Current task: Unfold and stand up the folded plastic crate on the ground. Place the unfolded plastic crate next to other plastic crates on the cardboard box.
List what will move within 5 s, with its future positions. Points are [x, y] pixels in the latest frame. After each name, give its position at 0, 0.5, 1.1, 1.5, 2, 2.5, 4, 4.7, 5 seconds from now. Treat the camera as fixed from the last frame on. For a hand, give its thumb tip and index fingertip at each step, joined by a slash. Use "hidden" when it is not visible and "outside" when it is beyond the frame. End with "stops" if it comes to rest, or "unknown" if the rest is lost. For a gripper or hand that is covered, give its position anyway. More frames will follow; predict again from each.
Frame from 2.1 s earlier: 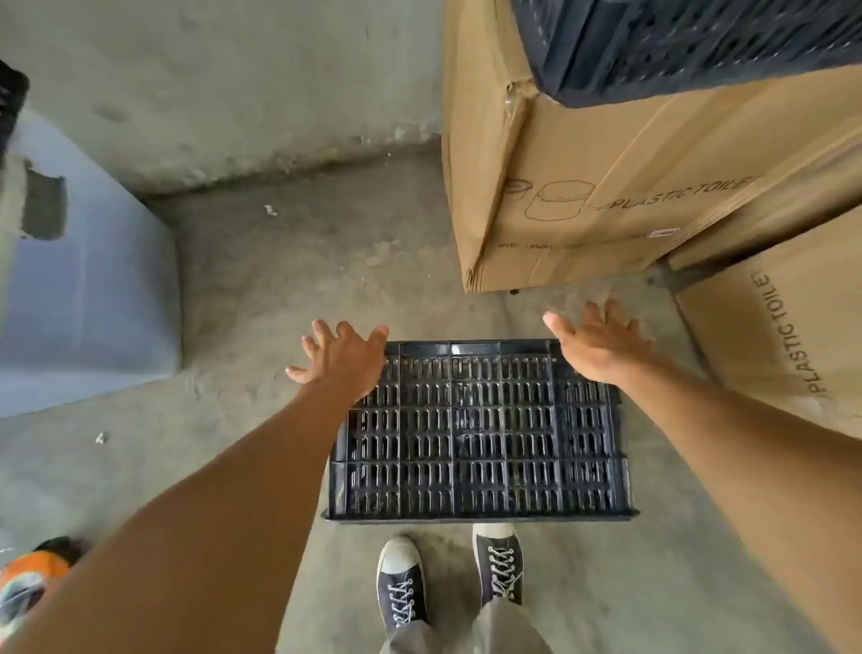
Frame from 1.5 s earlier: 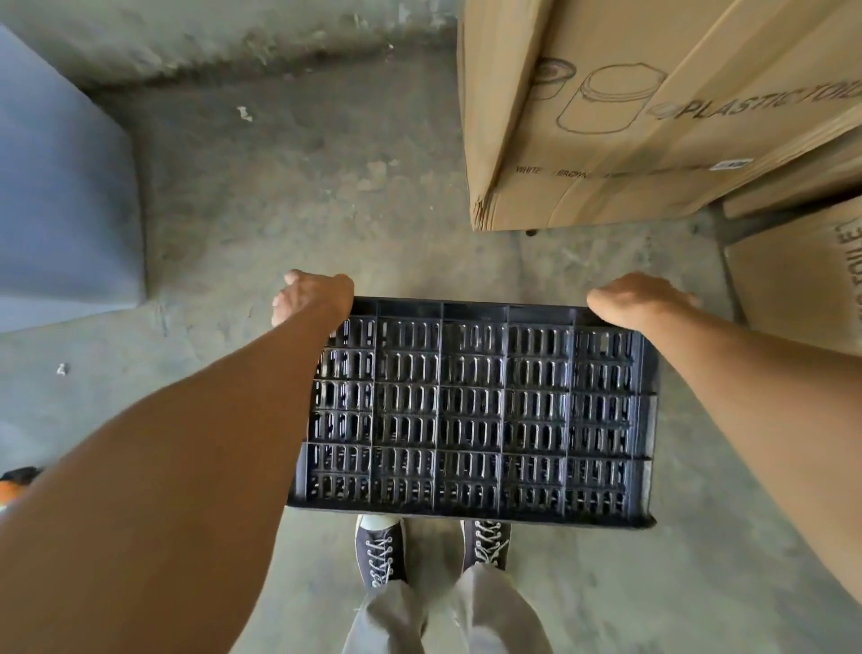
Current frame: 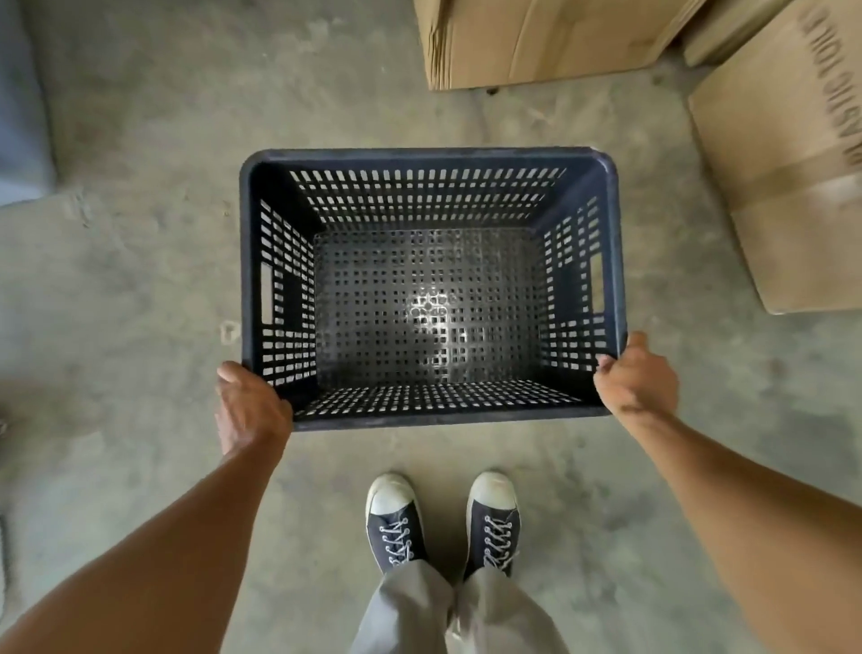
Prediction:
black plastic crate: [431, 290] [454, 319] [459, 323] [514, 204] stops
left hand: [269, 405]/[246, 383] [287, 344]/[275, 282] [298, 348]/[277, 280] [332, 277]/[270, 198] unknown
right hand: [607, 359]/[626, 356] [617, 325]/[641, 267] [621, 332]/[639, 268] [636, 276]/[688, 210] unknown

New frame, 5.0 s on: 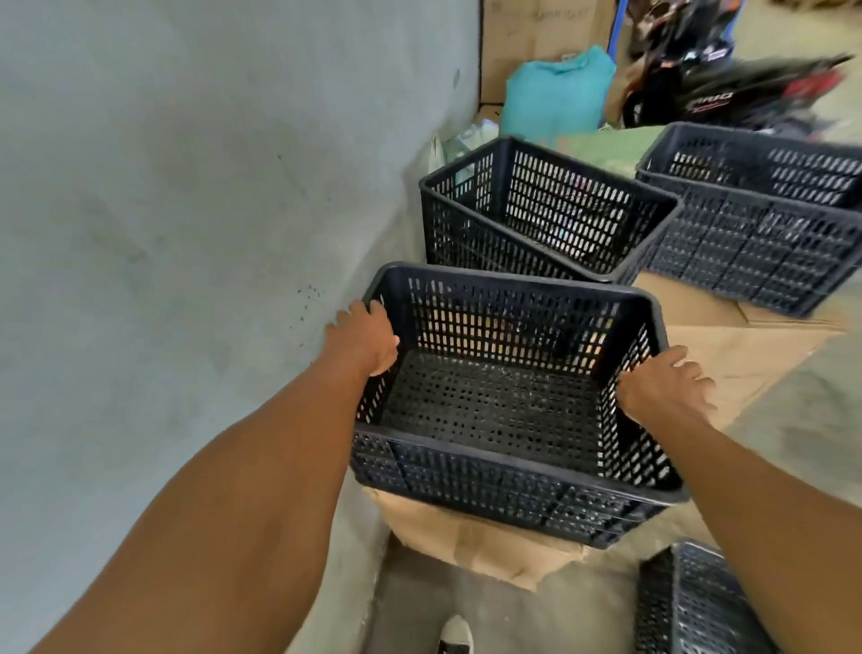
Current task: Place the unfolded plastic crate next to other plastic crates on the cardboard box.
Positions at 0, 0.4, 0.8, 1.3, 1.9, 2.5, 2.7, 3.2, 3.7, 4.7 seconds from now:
black plastic crate: [509, 405] [507, 397] [530, 421] [713, 539] [810, 596] outside outside outside outside outside
left hand: [391, 336]/[372, 303] [360, 364]/[359, 310] [372, 352]/[360, 338] [503, 481]/[477, 468] [637, 545]/[605, 535] outside outside outside outside outside
right hand: [629, 382]/[686, 353] [652, 387]/[684, 363] [714, 418]/[745, 406] outside outside outside outside outside [849, 554]/[819, 528] [846, 565]/[810, 527]

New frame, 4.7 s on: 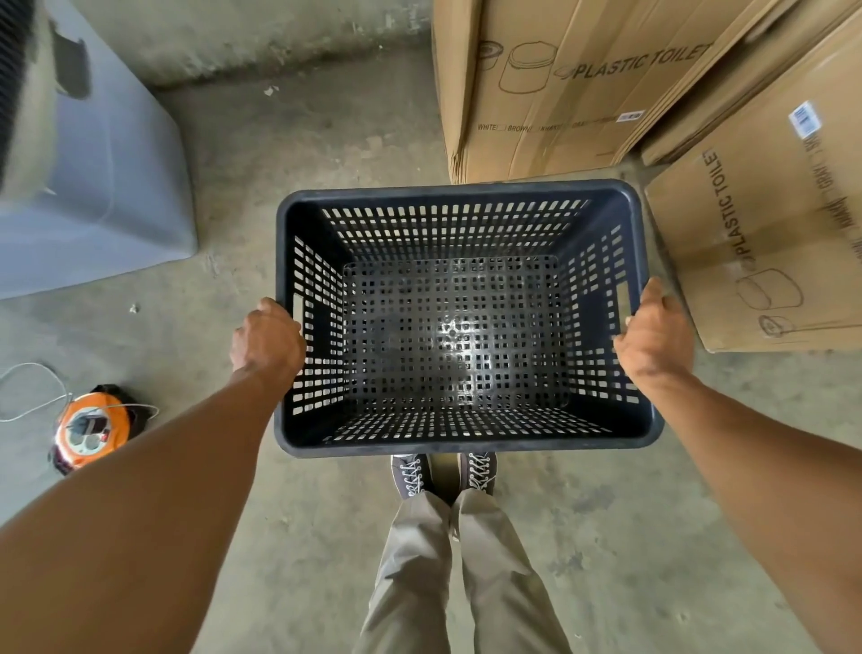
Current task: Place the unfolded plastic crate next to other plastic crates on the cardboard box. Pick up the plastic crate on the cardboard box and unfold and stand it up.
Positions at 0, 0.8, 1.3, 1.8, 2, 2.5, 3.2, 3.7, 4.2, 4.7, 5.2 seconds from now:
left hand: [287, 322]/[268, 321] [289, 323]/[272, 326] [284, 328]/[283, 323] [284, 323]/[284, 322] [286, 320]/[279, 318] [297, 322]/[280, 311] [224, 345]/[133, 263] unknown
right hand: [616, 336]/[649, 293] [620, 311]/[629, 306] [615, 353]/[649, 290] [613, 344]/[651, 287] [615, 323]/[652, 287] [614, 341]/[649, 288] [604, 356]/[685, 274] outside unknown

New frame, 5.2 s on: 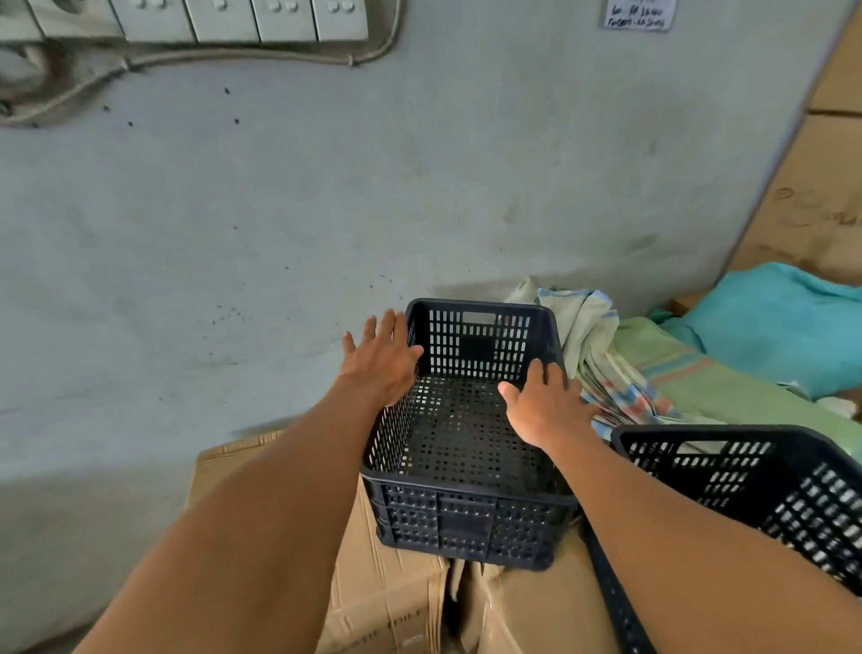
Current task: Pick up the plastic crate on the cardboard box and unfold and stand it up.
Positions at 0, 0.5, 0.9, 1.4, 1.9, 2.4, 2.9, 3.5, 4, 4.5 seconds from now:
black plastic crate: [469, 432] [470, 430] [460, 420] [463, 419] [472, 422] [463, 426] [393, 430] [373, 421] [320, 542] outside
left hand: [418, 347]/[399, 310] [468, 321]/[466, 291] [438, 334]/[449, 308] [446, 302]/[453, 287] [442, 324]/[455, 298] [425, 318]/[432, 299] [363, 311]/[344, 308] [243, 328]/[213, 339] [27, 521]/outside unknown
right hand: [505, 382]/[536, 359] [539, 386]/[584, 383] [475, 430]/[534, 462] [477, 445]/[527, 475] [483, 452]/[528, 467] [486, 463]/[536, 466] [519, 448]/[544, 464] [510, 385]/[531, 380] [493, 462]/[506, 448] outside

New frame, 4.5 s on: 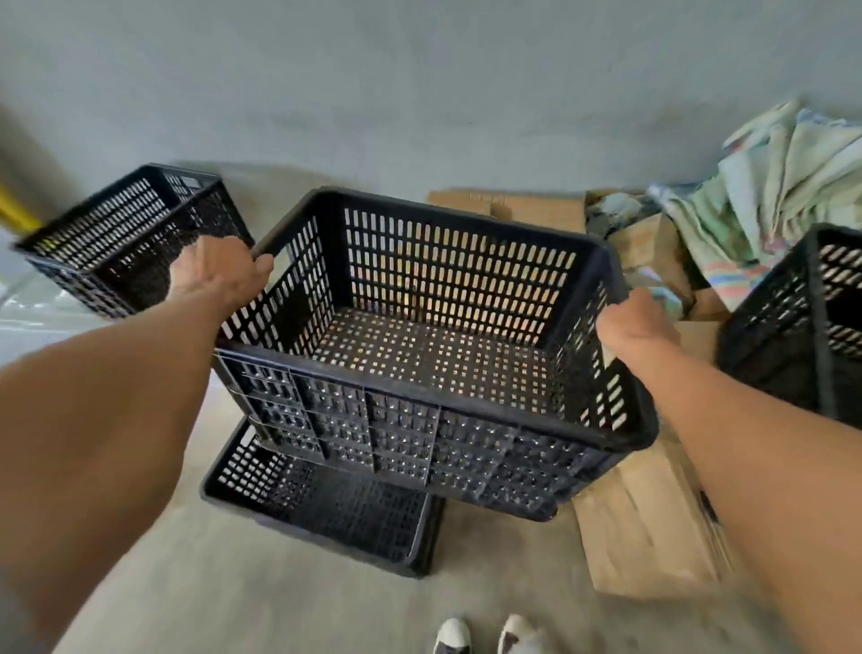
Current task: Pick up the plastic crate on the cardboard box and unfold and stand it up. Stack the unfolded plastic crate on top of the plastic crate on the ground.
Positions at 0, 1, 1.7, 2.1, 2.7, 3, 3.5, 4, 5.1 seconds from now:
black plastic crate: [434, 353] [401, 419] [398, 430] [389, 427] [386, 429] [391, 430] [403, 436] [402, 435] [405, 386]
left hand: [272, 258]/[240, 279] [179, 330]/[158, 351] [170, 368]/[158, 389] [171, 384]/[170, 345] [179, 385]/[174, 349] [173, 390]/[174, 352] [174, 397]/[173, 352] [170, 397]/[176, 351] [451, 376]/[467, 300]
right hand: [613, 313]/[633, 300] [422, 408]/[440, 423] [406, 447]/[435, 425] [407, 451]/[433, 413] [411, 451]/[436, 416] [423, 446]/[449, 409] [419, 447]/[445, 412] [422, 451]/[449, 412] [749, 629]/outside

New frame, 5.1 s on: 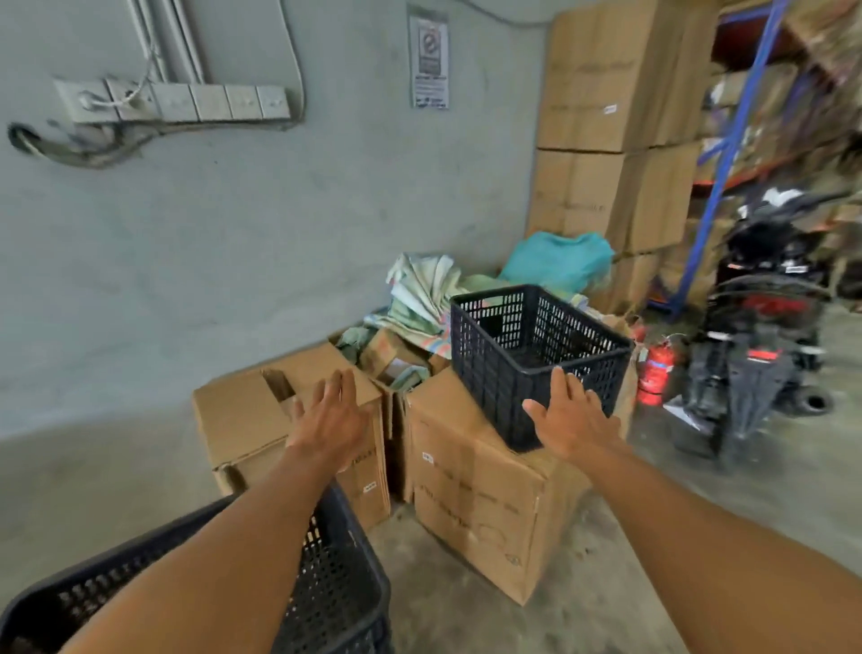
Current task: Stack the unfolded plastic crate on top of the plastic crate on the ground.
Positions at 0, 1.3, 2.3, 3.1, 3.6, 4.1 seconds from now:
black plastic crate: [536, 361] [536, 361] [519, 335] [552, 306] [501, 308] [417, 366]
left hand: [369, 405]/[349, 368] [525, 285]/[523, 273] [485, 306]/[502, 289] [485, 282]/[488, 261] [400, 296]/[396, 265] [230, 365]/[217, 313]
right hand: [527, 396]/[556, 367] [572, 310]/[596, 310] [566, 378]/[598, 355] [639, 314]/[659, 300] [592, 302]/[601, 285] [525, 334]/[530, 307]

